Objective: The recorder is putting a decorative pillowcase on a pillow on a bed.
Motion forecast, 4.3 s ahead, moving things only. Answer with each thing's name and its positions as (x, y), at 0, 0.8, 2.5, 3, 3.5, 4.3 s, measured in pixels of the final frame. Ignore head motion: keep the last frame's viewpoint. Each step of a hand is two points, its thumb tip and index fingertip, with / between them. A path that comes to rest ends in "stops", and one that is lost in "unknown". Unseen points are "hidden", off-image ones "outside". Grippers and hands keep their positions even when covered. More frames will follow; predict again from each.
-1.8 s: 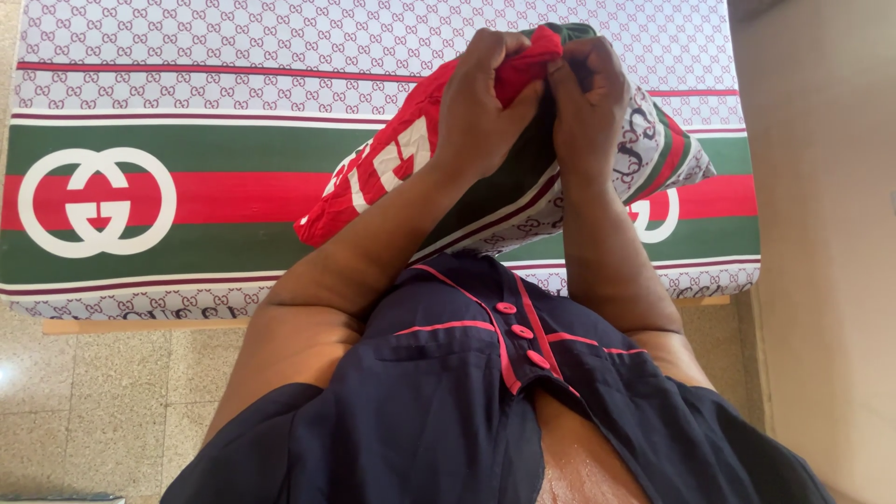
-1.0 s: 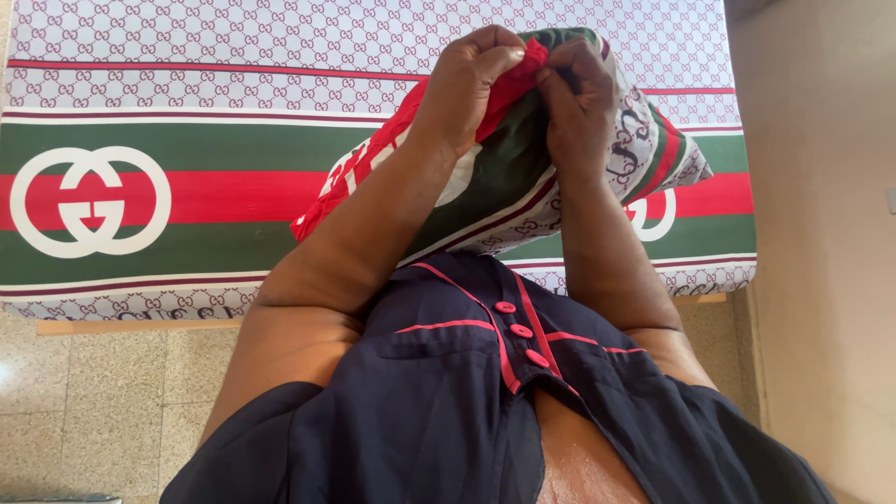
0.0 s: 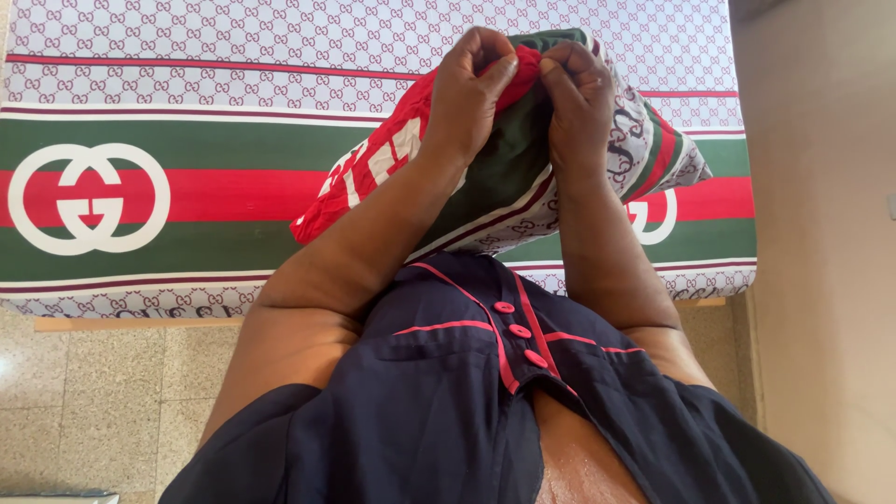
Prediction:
pillow in red, green and grey patterned pillowcase: (504, 157) (502, 156) (478, 142) (478, 140) (493, 143) (514, 145)
left hand: (514, 58)/(510, 58) (515, 86)/(515, 62) unknown
right hand: (545, 64)/(541, 70) (543, 62)/(540, 64) (591, 145)/(621, 119) (600, 136)/(615, 133) (542, 119)/(565, 83) (662, 112)/(666, 106)

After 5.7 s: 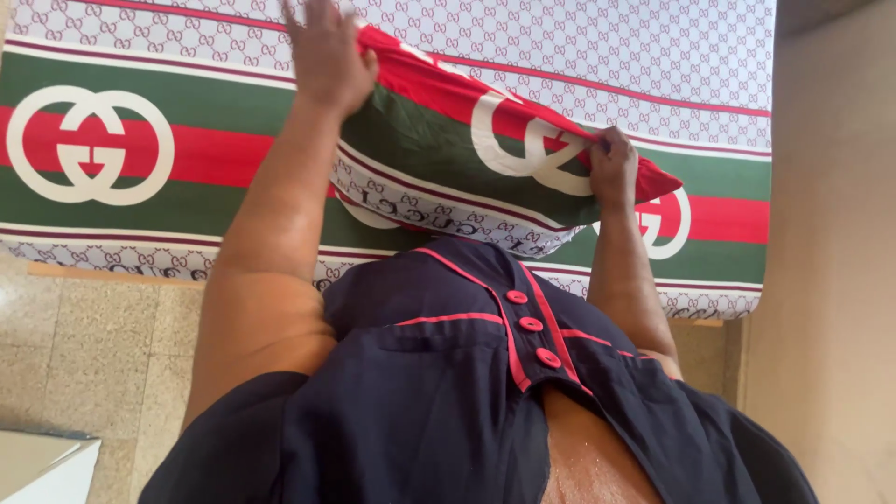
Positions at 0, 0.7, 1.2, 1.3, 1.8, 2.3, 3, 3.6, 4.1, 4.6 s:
pillow in red, green and grey patterned pillowcase: (469, 154) (465, 142) (444, 129) (452, 132) (449, 126) stops
left hand: (379, 51)/(354, 11) (415, 19)/(393, 9) unknown
right hand: (597, 142)/(599, 136) (568, 120)/(589, 93) (537, 105)/(570, 34) (539, 101)/(566, 36) (554, 93)/(565, 66) (576, 87)/(589, 71) (580, 79)/(586, 60) (562, 68)/(564, 49) (544, 78)/(554, 69) (546, 106)/(558, 70)

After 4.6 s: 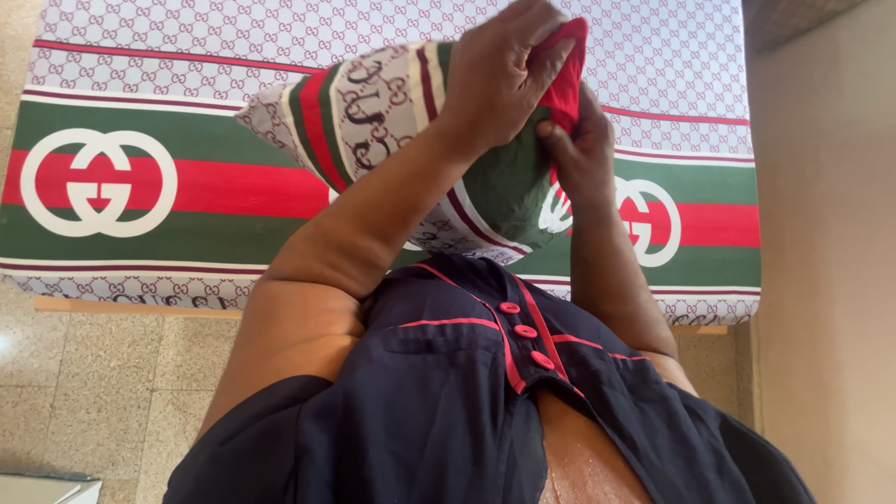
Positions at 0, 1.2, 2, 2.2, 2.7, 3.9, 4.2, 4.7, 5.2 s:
pillow in red, green and grey patterned pillowcase: (445, 140) (472, 141) (526, 130) (541, 127) (556, 133) (601, 163) (606, 163) (596, 148) (578, 146)
left hand: (568, 45)/(560, 28) (575, 92)/(561, 44) (496, 88)/(476, 38) (435, 43)/(401, 1) (428, 54)/(440, 46) (496, 67)/(503, 44) (487, 92)/(501, 94) (497, 59)/(508, 63) (454, 66)/(458, 78)
right hand: (539, 120)/(550, 86) (614, 79)/(612, 67) (733, 75)/(743, 53) (770, 87)/(772, 60) (778, 109)/(770, 84) (567, 99)/(574, 90) (584, 80)/(586, 76) (528, 71)/(536, 65) (485, 94)/(489, 84)

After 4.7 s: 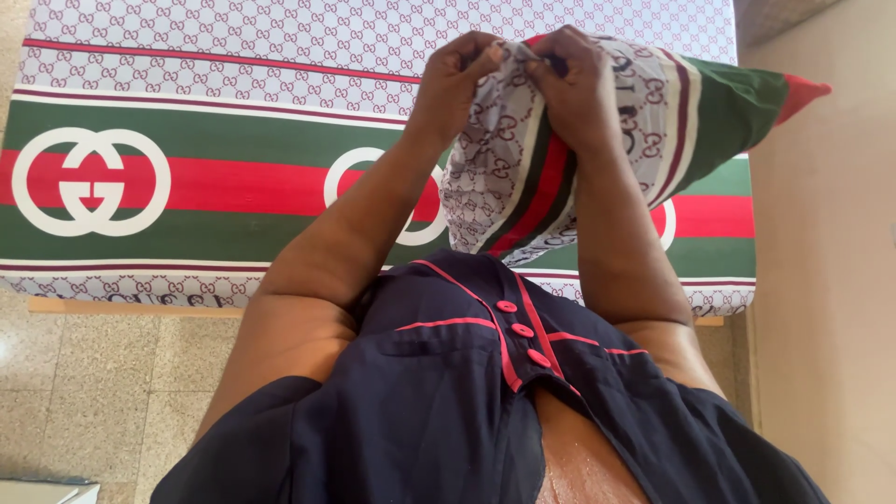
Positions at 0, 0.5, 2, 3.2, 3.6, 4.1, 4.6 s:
pillow in red, green and grey patterned pillowcase: (595, 140) (577, 138) (591, 142) (587, 113) (598, 116) (533, 120) (502, 116)
left hand: (495, 51)/(506, 55) (451, 59)/(456, 71) (459, 66)/(477, 70) (448, 39)/(468, 26) (432, 2)/outside unknown
right hand: (526, 63)/(534, 56) (483, 87)/(487, 76) (518, 83)/(522, 75) (709, 96)/(751, 61) (755, 100)/(773, 66) (704, 128)/(741, 93) (643, 115)/(648, 86)

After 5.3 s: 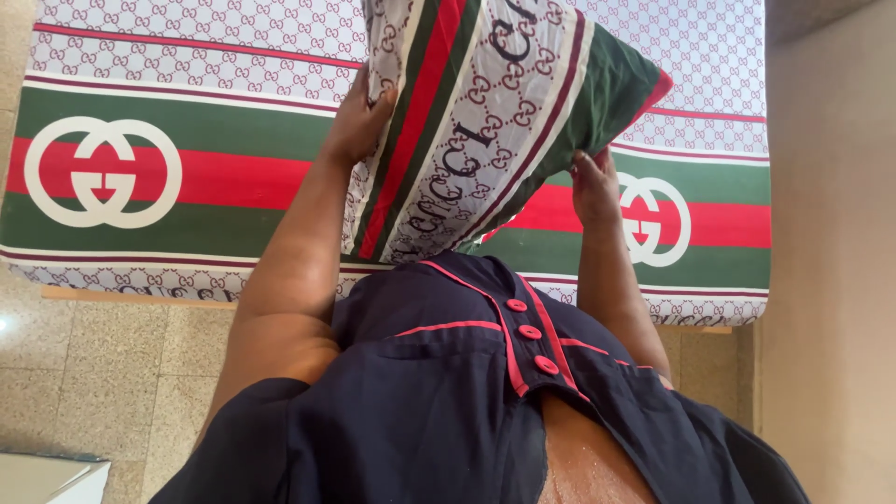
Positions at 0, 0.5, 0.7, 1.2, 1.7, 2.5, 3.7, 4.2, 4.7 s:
pillow in red, green and grey patterned pillowcase: (483, 119) (497, 110) (476, 101) (445, 135) (449, 147) (465, 144) (444, 151) (449, 156) (471, 145)
left hand: (401, 91)/(379, 56) (396, 59)/(377, 32) (388, 13)/outside (424, 89)/(393, 37) (402, 160)/(374, 111) (382, 146)/(368, 143) (430, 166)/(412, 117) (372, 134)/(324, 105) (336, 121)/(327, 134)
right hand: (582, 150)/(586, 123) (587, 138)/(609, 100) (603, 133)/(621, 101) (554, 169)/(563, 148) (560, 196)/(560, 208) (568, 182)/(580, 178) (480, 197)/(499, 156) (561, 166)/(586, 150) (599, 146)/(605, 129)

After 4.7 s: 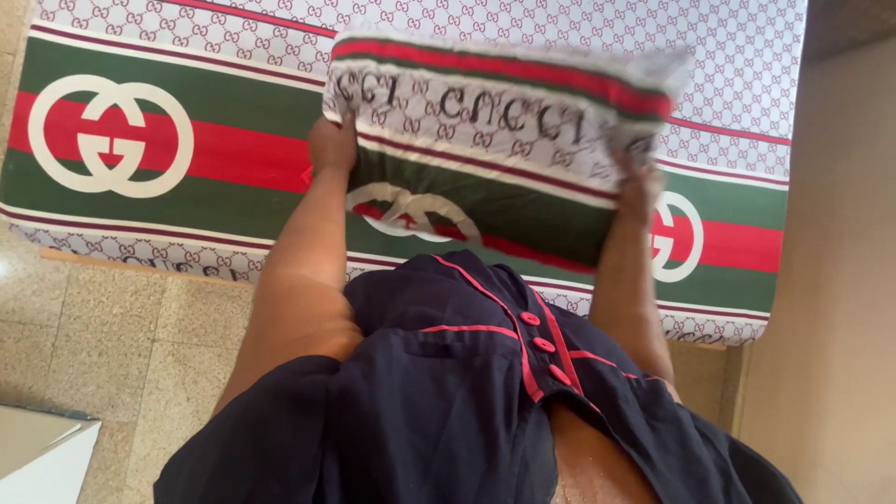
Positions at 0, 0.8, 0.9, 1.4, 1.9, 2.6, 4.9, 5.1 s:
pillow in red, green and grey patterned pillowcase: (490, 147) (507, 120) (509, 120) (497, 132) (454, 131) (458, 118) (444, 92) (456, 81)
left hand: (356, 109)/(345, 121) (504, 138)/(503, 19) (519, 136)/(523, 15) (501, 100)/(492, 59) (412, 64)/(410, 44) (429, 32)/(425, 5) (467, 40)/outside unknown
right hand: (620, 160)/(626, 143) (568, 188)/(591, 152) (568, 188)/(585, 155) (583, 163)/(647, 103) (481, 201)/(533, 108) (508, 187)/(546, 108) (502, 159)/(540, 108) (517, 152)/(541, 112)

